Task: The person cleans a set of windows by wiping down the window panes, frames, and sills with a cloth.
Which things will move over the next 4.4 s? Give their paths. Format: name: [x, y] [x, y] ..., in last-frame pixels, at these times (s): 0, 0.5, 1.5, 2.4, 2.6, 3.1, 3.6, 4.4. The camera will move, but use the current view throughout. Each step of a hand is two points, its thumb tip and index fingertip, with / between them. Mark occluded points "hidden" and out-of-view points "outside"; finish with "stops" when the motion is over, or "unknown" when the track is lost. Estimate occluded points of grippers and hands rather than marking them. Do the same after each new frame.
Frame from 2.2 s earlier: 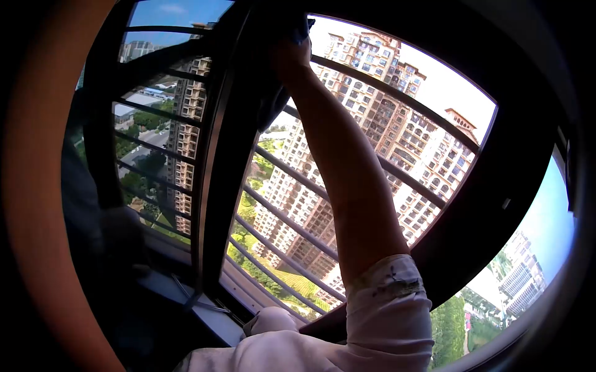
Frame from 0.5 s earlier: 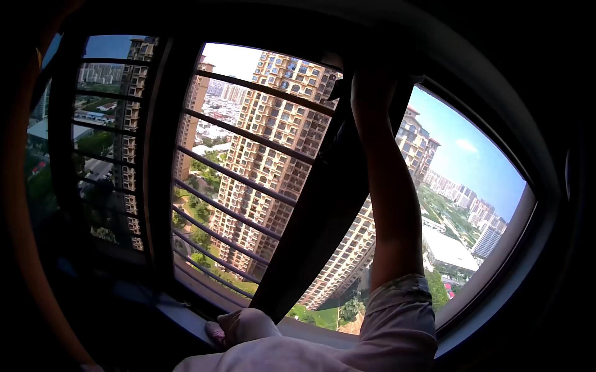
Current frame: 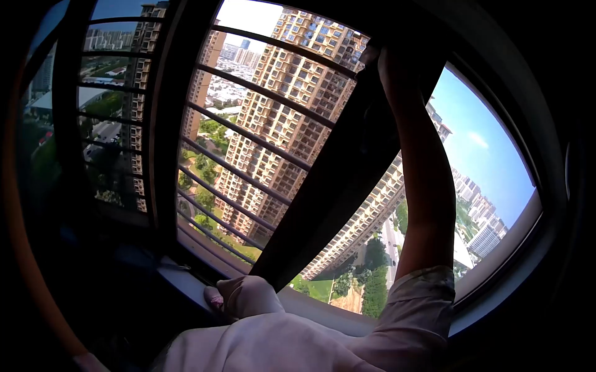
blue cleaning cloth: [359, 91] [344, 129] [281, 182] [208, 121] [187, 126] [178, 205] [172, 179] [175, 213]

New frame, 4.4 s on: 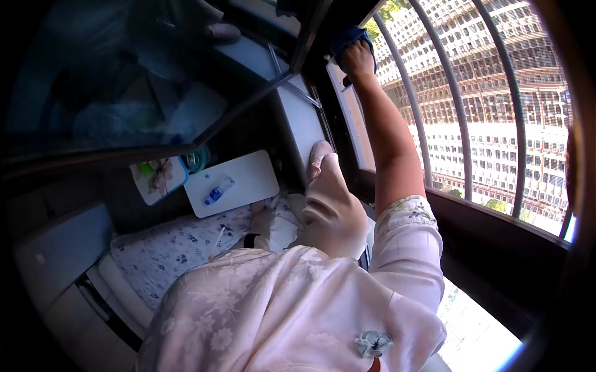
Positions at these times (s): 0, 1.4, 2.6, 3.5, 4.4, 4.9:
blue cleaning cloth: [349, 39] [459, 255] [309, 134] [342, 149] [344, 153] [341, 139]
left hand: [274, 241]/[262, 214] [103, 157]/[45, 58] [318, 153]/[314, 149] [338, 158]/[339, 149] [338, 162]/[343, 156] [332, 148]/[339, 142]
right hand: [346, 53]/[345, 48] [478, 264]/[499, 264] [321, 224]/[333, 214] [321, 225]/[333, 215] [298, 195]/[301, 187] [306, 180]/[311, 169]

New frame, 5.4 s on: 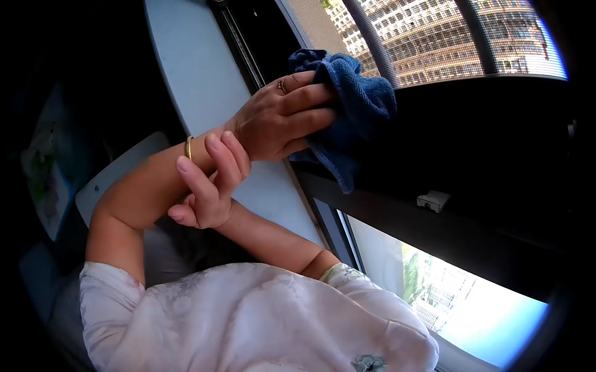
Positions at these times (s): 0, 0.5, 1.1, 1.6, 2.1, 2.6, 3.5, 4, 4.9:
blue cleaning cloth: [354, 102] [316, 101] [524, 144] [420, 75] [378, 91] [347, 104] outside outside [288, 110]
left hand: [310, 126]/[332, 114] [302, 127]/[321, 119] [508, 75]/[547, 74] [438, 120]/[488, 102] unknown
right hand: [176, 214]/[179, 155] [167, 188]/[175, 135] [168, 176]/[184, 127] [163, 159]/[167, 130] [163, 148]/[176, 112] [152, 166]/[153, 146] [161, 151]/[162, 134] [161, 154]/[160, 142] [160, 178]/[155, 160]

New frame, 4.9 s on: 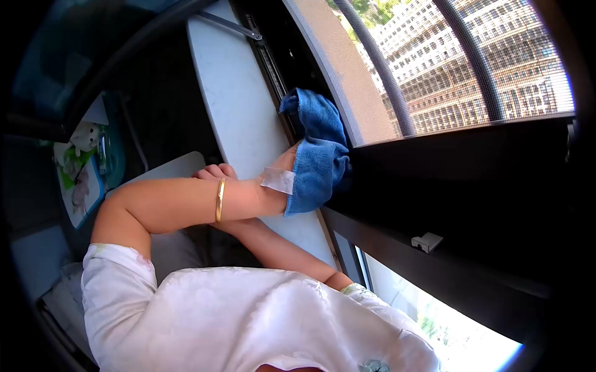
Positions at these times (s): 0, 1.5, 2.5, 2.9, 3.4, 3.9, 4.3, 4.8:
blue cleaning cloth: [317, 149] [275, 37] outside outside outside outside [258, 6] outside
left hand: [327, 165]/[339, 154] [271, 31]/[273, 26] outside outside outside outside [267, 15]/[270, 7] [271, 10]/outside

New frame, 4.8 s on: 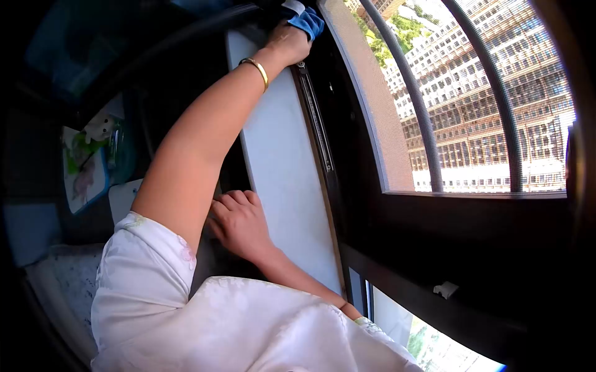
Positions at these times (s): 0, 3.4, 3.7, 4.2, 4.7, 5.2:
blue cleaning cloth: [306, 22] [330, 185] [330, 185] [330, 185] [330, 185] [303, 34]
left hand: [316, 37]/[316, 21] [284, 76]/[274, 54] [283, 74]/[275, 52] [283, 76]/[275, 55] [328, 186]/[343, 147] [313, 49]/[317, 27]
right hand: [213, 219]/[211, 202] [236, 200]/[239, 189] [230, 204]/[234, 191] [154, 185]/[146, 167] [171, 185]/[175, 178] [153, 173]/[151, 158]

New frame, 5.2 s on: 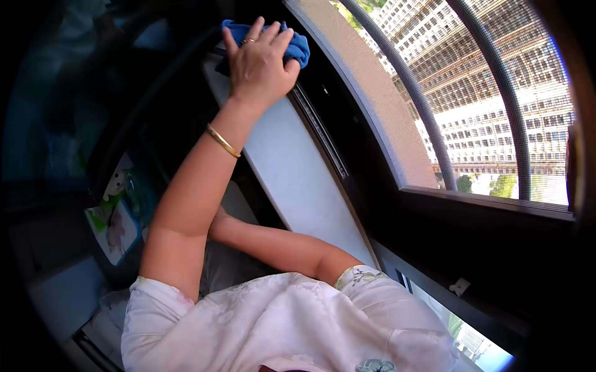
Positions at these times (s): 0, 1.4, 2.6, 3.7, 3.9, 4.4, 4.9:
blue cleaning cloth: [275, 45] [286, 76] [322, 128] [270, 7] [277, 15] outside outside
left hand: [289, 62]/[286, 37] [298, 81]/[304, 65] [356, 146]/[357, 141] [273, 12]/[264, 7] [274, 21]/[270, 16] outside outside
right hand: [181, 218]/[174, 205] [184, 230]/[177, 217] [175, 237]/[166, 226] [180, 225]/[174, 217] [184, 232]/[178, 226] [177, 231]/[174, 217] [177, 232]/[171, 223]

